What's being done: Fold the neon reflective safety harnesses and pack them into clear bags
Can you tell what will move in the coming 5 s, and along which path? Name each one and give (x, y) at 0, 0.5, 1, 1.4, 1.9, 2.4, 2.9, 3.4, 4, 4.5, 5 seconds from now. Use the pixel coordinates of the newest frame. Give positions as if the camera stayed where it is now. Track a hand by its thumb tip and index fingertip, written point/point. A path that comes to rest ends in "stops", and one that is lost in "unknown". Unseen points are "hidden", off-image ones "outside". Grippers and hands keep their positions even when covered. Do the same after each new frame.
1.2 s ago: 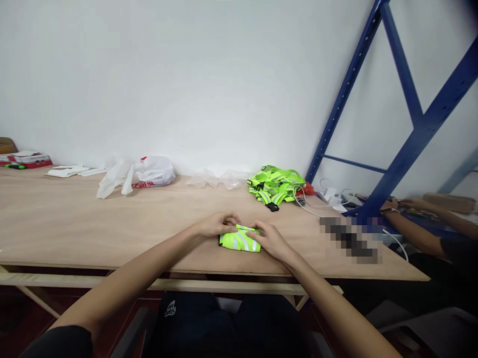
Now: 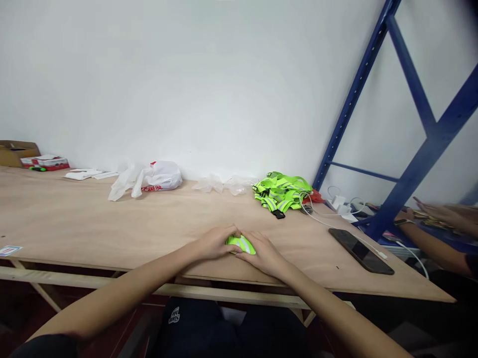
folded neon reflective harness: (241, 244) (244, 226) (245, 225) (244, 225) (251, 219) (257, 216) (256, 216) (257, 216) (257, 217) (253, 220) (247, 225)
clear plastic bag: (210, 185) (210, 185) (210, 185) (209, 181) (225, 183) (228, 217) (234, 226) (236, 222) (231, 224) (231, 219) (242, 224)
left hand: (242, 247)/(241, 238) (201, 199)/(200, 195) (200, 196)/(199, 194) (194, 184)/(193, 179) (210, 163)/(212, 161) (201, 210)/(220, 200) (219, 236)/(233, 216) (234, 239)/(243, 208) (237, 238)/(244, 207) (238, 232)/(243, 203) (244, 239)/(251, 210)
right hand: (237, 253)/(235, 231) (244, 232)/(243, 218) (243, 232)/(243, 218) (243, 233)/(243, 219) (248, 224)/(250, 213) (254, 220)/(258, 210) (254, 222)/(258, 212) (254, 222)/(258, 212) (254, 222)/(256, 211) (250, 227)/(250, 213) (245, 234)/(244, 218)

